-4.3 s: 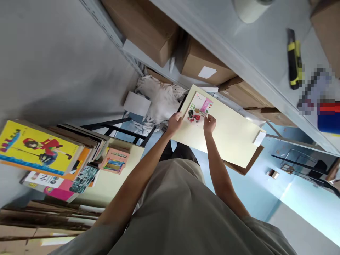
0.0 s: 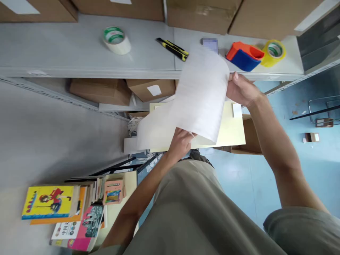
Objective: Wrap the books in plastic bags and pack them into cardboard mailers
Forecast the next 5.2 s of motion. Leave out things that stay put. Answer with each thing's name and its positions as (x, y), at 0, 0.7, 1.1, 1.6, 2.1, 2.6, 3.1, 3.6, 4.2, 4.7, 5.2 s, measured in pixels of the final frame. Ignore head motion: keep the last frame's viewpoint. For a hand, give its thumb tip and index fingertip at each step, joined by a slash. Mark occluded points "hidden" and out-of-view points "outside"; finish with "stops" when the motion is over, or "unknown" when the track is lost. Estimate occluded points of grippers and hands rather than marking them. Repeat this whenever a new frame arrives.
pink and white paperback book: (164, 116) (164, 116) (164, 116) (164, 116) (164, 116) (163, 119) (170, 106) (213, 116) (213, 130) stops
long translucent plastic wrapping sheet: (195, 99) (206, 127) (202, 127) (194, 127) (190, 124) (190, 127) (194, 128) (201, 124) (200, 127) (200, 127) (194, 127)
left hand: (187, 140)/(198, 136) (197, 137)/(203, 132) (197, 137)/(193, 128) (191, 138)/(189, 129) (168, 124)/(167, 118) (160, 118)/(156, 116) (166, 105)/(163, 105) (208, 112)/(203, 112) (210, 125)/(205, 127) (211, 124)/(206, 125) (210, 126)/(206, 124)
right hand: (228, 65)/(214, 82) (232, 124)/(233, 125) (229, 125)/(229, 126) (224, 128)/(224, 128) (174, 127)/(175, 129) (171, 130)/(173, 131) (168, 129)/(172, 130) (222, 120)/(214, 126) (229, 129)/(227, 130) (229, 131)/(230, 133) (214, 132)/(215, 133)

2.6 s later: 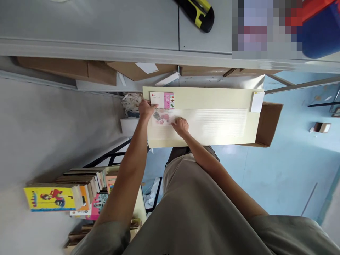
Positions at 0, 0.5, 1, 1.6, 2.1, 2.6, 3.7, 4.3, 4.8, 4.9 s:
pink and white paperback book: (162, 108) (170, 96) (226, 117) (220, 125) (220, 124) (220, 125) (222, 125) (218, 126) (213, 125) (209, 125)
long translucent plastic wrapping sheet: (195, 126) (200, 127) (211, 126) (207, 128) (206, 127) (198, 126) (192, 126) (186, 127) (178, 126) (176, 125)
left hand: (157, 106)/(152, 103) (166, 95)/(162, 93) (223, 112)/(214, 109) (219, 118)/(212, 120) (220, 118)/(214, 119) (218, 121)/(214, 118) (220, 130)/(218, 130) (219, 140)/(214, 130) (211, 137)/(210, 136) (209, 137)/(209, 137)
right hand: (172, 123)/(174, 123) (168, 123)/(173, 123) (235, 118)/(224, 123) (239, 126)/(237, 126) (239, 128)/(240, 130) (222, 128)/(222, 129) (228, 118)/(231, 123) (219, 117)/(222, 120) (218, 123)/(217, 114) (211, 122)/(212, 114)

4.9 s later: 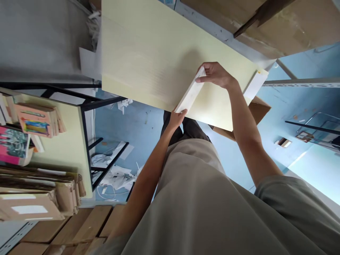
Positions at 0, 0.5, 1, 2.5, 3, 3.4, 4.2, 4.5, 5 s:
long translucent plastic wrapping sheet: (141, 64) (140, 64) (147, 72) (144, 70) stops
yellow and black utility knife: hidden hidden hidden outside (188, 81) (192, 102) (184, 78) (183, 80) (181, 84)
left hand: (187, 109)/(186, 110) (178, 104)/(178, 111) (173, 92)/(175, 87) outside (174, 97)/(179, 81) (180, 93)/(184, 81) (178, 82)/(183, 66) stops
right hand: (194, 83)/(199, 75) (185, 71)/(187, 68) (189, 96)/(197, 90) unknown

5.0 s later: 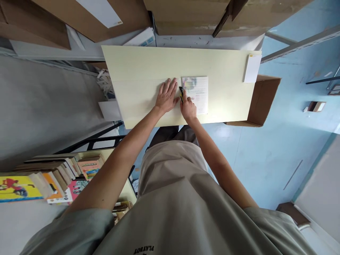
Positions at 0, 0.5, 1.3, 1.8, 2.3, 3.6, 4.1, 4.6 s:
pink and white paperback book: (195, 94) (195, 94) (195, 94) (195, 94) (195, 94) (205, 93) (215, 91) (256, 79)
yellow and black utility knife: (182, 95) (183, 105) (185, 118) (186, 122) (207, 14) outside stops
left hand: (181, 97)/(179, 81) (184, 97)/(180, 82) (182, 98)/(180, 82) (185, 97)/(181, 81) (182, 68)/(186, 38) (198, 104)/(196, 100) (202, 99)/(198, 95) (242, 80)/(225, 89)
right hand: (181, 100)/(184, 87) (184, 110)/(186, 98) (187, 123)/(186, 111) (188, 127)/(188, 115) (197, 41)/outside (212, 95)/(213, 97) (221, 94)/(218, 92) (267, 87)/(252, 80)

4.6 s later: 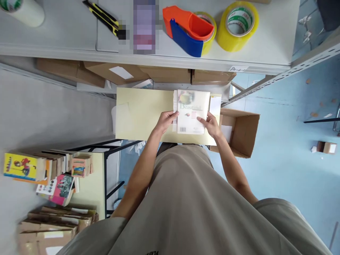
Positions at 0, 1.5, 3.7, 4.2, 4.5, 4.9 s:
pink and white paperback book: (192, 112) (187, 119) (130, 107) stops
left hand: (181, 112)/(178, 117) (176, 121)/(177, 121) (126, 111)/(126, 106) (90, 140)/(95, 136) (62, 201)/(72, 196) (50, 246)/(63, 236)
right hand: (197, 118)/(197, 112) (196, 118)/(193, 121) unknown

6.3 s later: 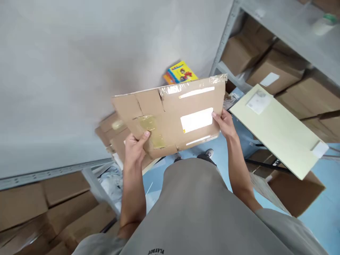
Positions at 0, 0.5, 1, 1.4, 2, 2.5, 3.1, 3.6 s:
brown cardboard mailer with white labels: (173, 117) (280, 117) (296, 121) (310, 114) (303, 117) (306, 116) stops
left hand: (151, 131)/(147, 128) (267, 112)/(252, 109) (280, 112)/(269, 108) (292, 103)/(288, 98) (287, 106)/(280, 104) (302, 104)/(287, 104) (302, 106)/(292, 104) (298, 104)/(295, 104)
right hand: (212, 113)/(210, 106) (307, 138)/(300, 131) (316, 140)/(315, 141) (323, 131)/(315, 134) (333, 126)/(314, 126) (327, 121)/(317, 126) (328, 124)/(316, 127) (326, 122)/(318, 123)

